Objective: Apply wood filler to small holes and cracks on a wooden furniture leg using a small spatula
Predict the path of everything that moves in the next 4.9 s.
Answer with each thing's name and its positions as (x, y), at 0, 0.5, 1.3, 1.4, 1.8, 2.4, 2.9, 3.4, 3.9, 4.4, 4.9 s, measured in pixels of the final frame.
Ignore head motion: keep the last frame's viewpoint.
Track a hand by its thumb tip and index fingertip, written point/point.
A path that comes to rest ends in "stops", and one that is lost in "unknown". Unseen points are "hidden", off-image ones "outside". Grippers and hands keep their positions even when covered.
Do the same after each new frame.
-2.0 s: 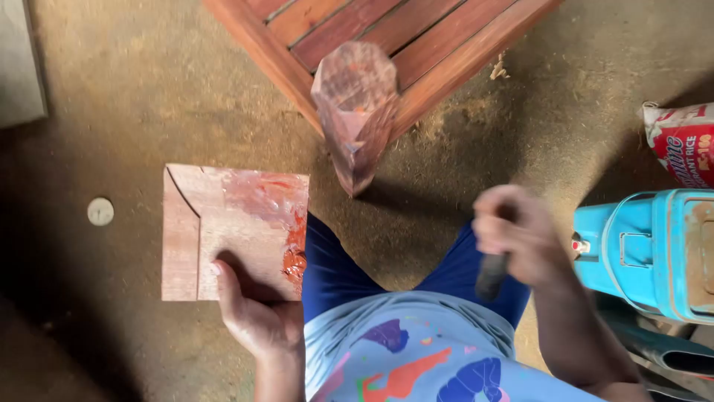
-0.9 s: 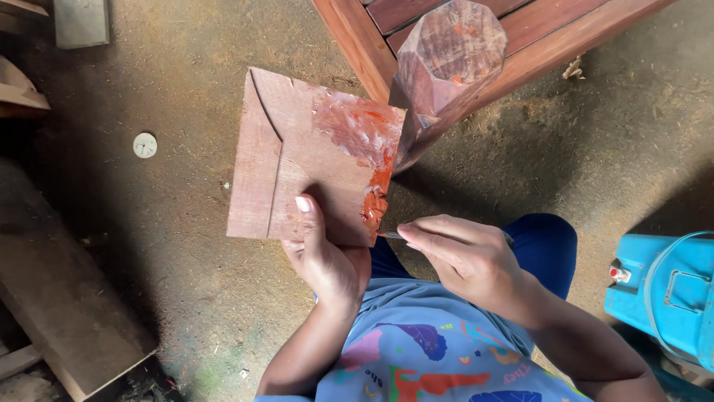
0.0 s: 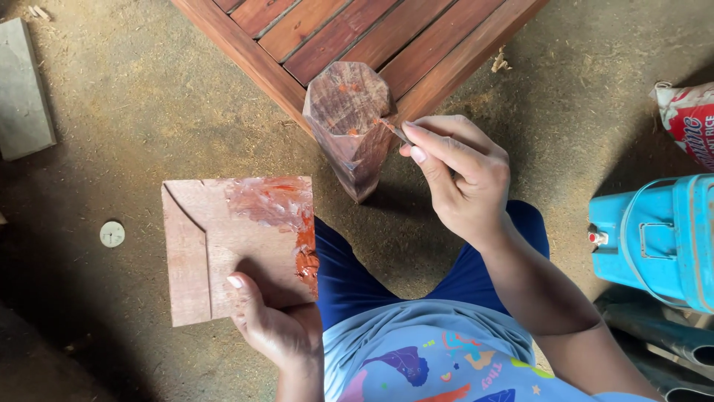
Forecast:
square plywood palette with red filler: (241, 249) (238, 251) (246, 250) (246, 250) (246, 250) (252, 253) (257, 254) (255, 258) (255, 259) (267, 252) (260, 242)
small metal spatula with dark handle: (419, 148) (418, 146) (425, 204) (425, 204) (430, 185) (440, 137) (460, 167) (449, 170) (455, 171) (423, 267) (388, 270)
left hand: (239, 282)/(222, 249) (237, 284)/(220, 247) (244, 282)/(228, 249) (245, 283)/(229, 250) (246, 285)/(231, 247) (252, 286)/(238, 252) (256, 287)/(245, 249) (254, 291)/(243, 250) (254, 291)/(243, 256) (261, 274)/(266, 256) (258, 271)/(249, 261)
right hand: (418, 147)/(405, 133) (410, 144)/(400, 134) (405, 170)/(406, 145) (405, 168)/(403, 142) (415, 168)/(416, 145) (435, 130)/(411, 129) (436, 145)/(431, 122) (429, 144)/(420, 117) (431, 143)/(429, 116) (401, 253)/(393, 235) (373, 275)/(356, 275)

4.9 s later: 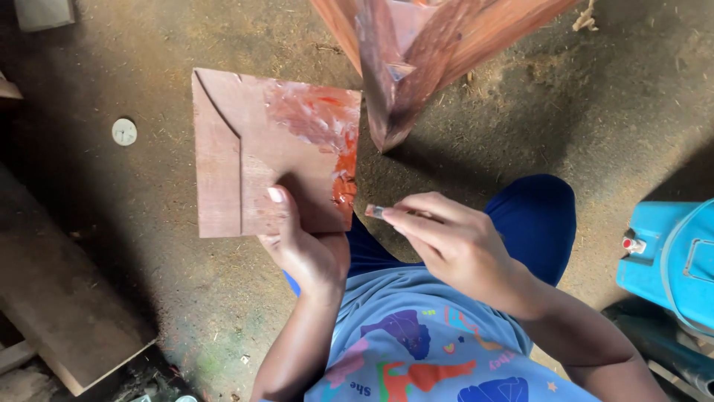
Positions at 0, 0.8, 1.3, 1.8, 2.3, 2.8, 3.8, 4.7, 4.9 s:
square plywood palette with red filler: (276, 156) (285, 184) (259, 146) (244, 77) (257, 100) (249, 111) (238, 124) (243, 121) (247, 117)
small metal spatula with dark handle: (419, 220) (410, 230) (466, 214) (404, 189) (355, 188) (348, 186) (461, 156) (468, 150) (473, 145)
left hand: (268, 189)/(259, 177) (272, 205)/(280, 193) (252, 174)/(251, 153) (228, 99)/(237, 79) (243, 127)/(249, 104) (243, 148)/(237, 124) (230, 161)/(237, 122) (237, 156)/(239, 118) (242, 152)/(242, 118)
right hand: (400, 222)/(381, 217) (385, 227)/(372, 232) (444, 211)/(433, 203) (385, 195)/(373, 181) (346, 189)/(334, 177) (329, 185)/(315, 168) (438, 151)/(418, 136) (461, 138)/(425, 117) (443, 134)/(420, 120)

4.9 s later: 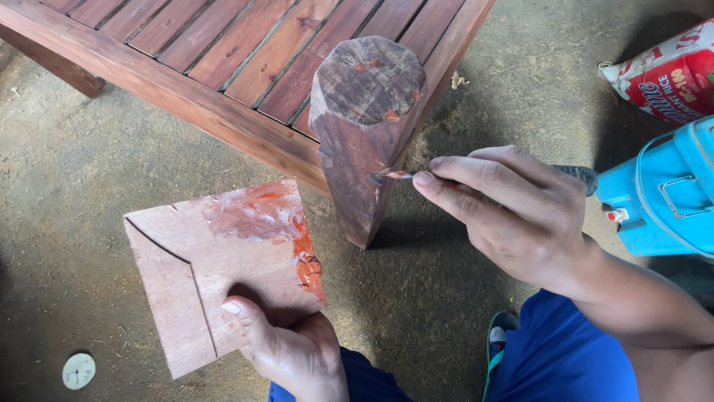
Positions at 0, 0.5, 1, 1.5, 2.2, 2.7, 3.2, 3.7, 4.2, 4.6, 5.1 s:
small metal spatula with dark handle: (480, 178) (490, 169) (494, 160) (498, 161) (409, 217) (422, 224) (439, 222) (393, 282) (388, 295) (439, 245) (490, 165)
left hand: (238, 309)/(221, 273) (240, 301)/(227, 267) (239, 299)/(225, 266) (239, 305)/(226, 266) (233, 311)/(230, 274) (234, 310)/(234, 272) (238, 309)/(234, 273) (234, 312)/(239, 274) (246, 317)/(215, 299) (234, 320)/(206, 295) (248, 323)/(213, 287)
right hand: (445, 183)/(416, 182) (466, 164)/(433, 165) (447, 176)/(420, 171) (433, 171)/(422, 175) (384, 210)/(388, 195) (400, 222)/(412, 196) (412, 216)/(427, 192) (376, 295)/(347, 286) (371, 310)/(341, 294) (419, 251)/(399, 235) (450, 171)/(425, 172)

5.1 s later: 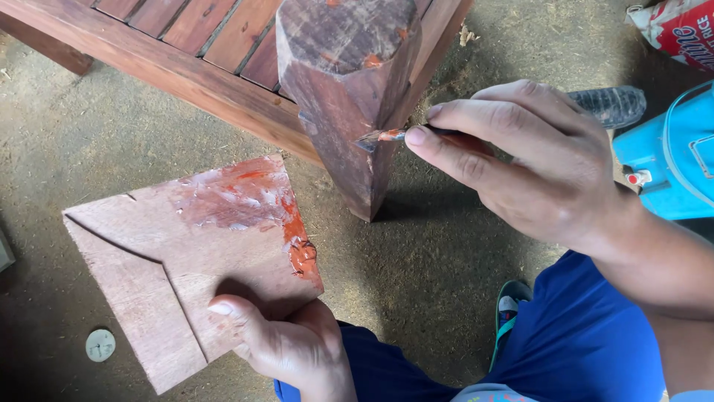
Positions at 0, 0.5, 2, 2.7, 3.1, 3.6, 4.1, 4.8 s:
square plywood palette with red filler: (205, 264) (204, 261) (187, 265) (228, 258) (243, 272) (238, 284) (239, 277) (240, 278)
small metal spatula with dark handle: (491, 123) (483, 119) (480, 164) (467, 171) (468, 185) (396, 273) (384, 293) (375, 277)
left hand: (225, 310)/(194, 271) (219, 306)/(209, 261) (197, 301)/(191, 273) (231, 298)/(221, 260) (247, 308)/(236, 273) (260, 323)/(235, 290) (251, 320)/(242, 283) (255, 319)/(235, 292)
right hand: (443, 133)/(412, 135) (461, 118)/(430, 109) (446, 165)/(451, 149) (455, 173)/(455, 147) (452, 188)/(452, 174) (383, 279)/(367, 273) (369, 307)/(354, 298) (368, 281)/(351, 283)

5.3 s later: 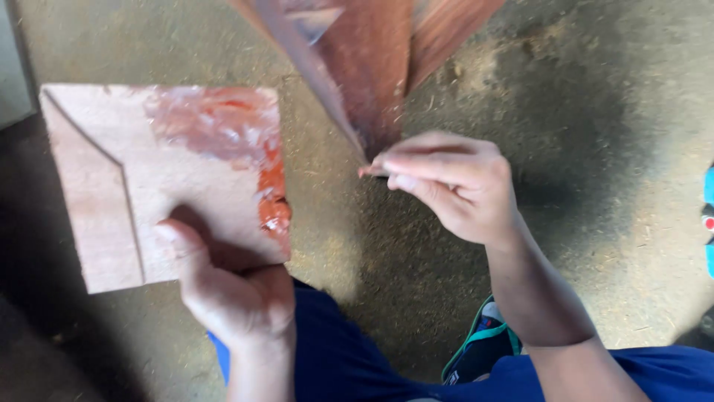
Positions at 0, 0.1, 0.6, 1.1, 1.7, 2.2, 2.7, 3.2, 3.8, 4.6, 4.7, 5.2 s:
square plywood palette with red filler: (173, 182) (169, 184) (197, 169) (205, 164) (204, 165) (202, 166) (203, 163) (209, 157) (209, 158) (213, 157) (214, 157) (214, 164)
small metal spatula with dark handle: (411, 175) (441, 139) (465, 106) (455, 106) (457, 85) (449, 139) (429, 164) (474, 81) (480, 82) (468, 94) (452, 114) (443, 125)
left hand: (168, 233)/(178, 183) (165, 230)/(174, 185) (182, 198)/(189, 173) (195, 188)/(202, 163) (194, 193)/(200, 167) (190, 192)/(200, 165) (188, 190)/(201, 165) (196, 185)/(206, 157) (192, 186)/(206, 159) (197, 185)/(208, 159) stops
right hand: (400, 175)/(384, 166) (438, 137)/(421, 125) (457, 103)/(446, 91) (444, 99)/(435, 87) (439, 90)/(425, 84) (429, 122)/(441, 93) (403, 141)/(413, 113) (449, 84)/(430, 79) (457, 78)/(431, 74) (457, 88)/(441, 73) (440, 105)/(440, 82) (421, 121)/(427, 95)

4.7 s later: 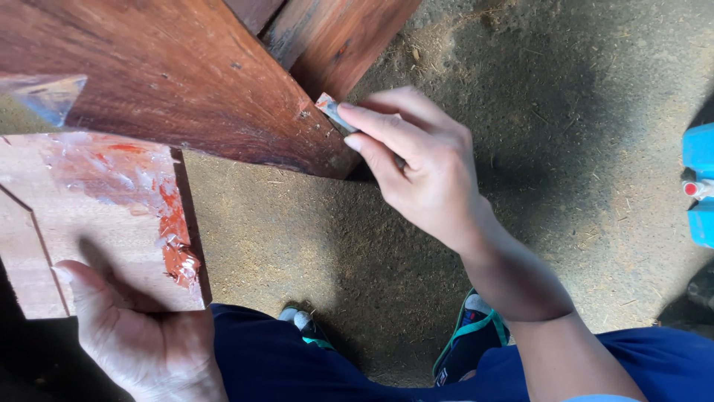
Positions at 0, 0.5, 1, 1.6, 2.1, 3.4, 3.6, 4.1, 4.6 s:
square plywood palette with red filler: (95, 223) (96, 231) (93, 240) (81, 235) (65, 242) (92, 249) (94, 247) (88, 253) (85, 248)
small metal spatula with dark handle: (366, 141) (356, 157) (328, 213) (261, 284) (271, 278) (360, 134) (363, 139) (333, 200) (293, 260)
left hand: (66, 268)/(100, 218) (63, 276)/(96, 223) (76, 276)/(91, 230) (70, 288)/(88, 245) (58, 305)/(88, 240) (77, 297)/(95, 242) (77, 293)/(96, 246) (71, 303)/(91, 250) (68, 302)/(96, 251)
right hand: (352, 131)/(342, 106) (331, 153)/(325, 126) (303, 217)/(291, 192) (248, 292)/(223, 284) (258, 288)/(232, 280) (334, 138)/(323, 133) (340, 141)/(329, 137) (314, 181)/(317, 154) (276, 266)/(255, 248)

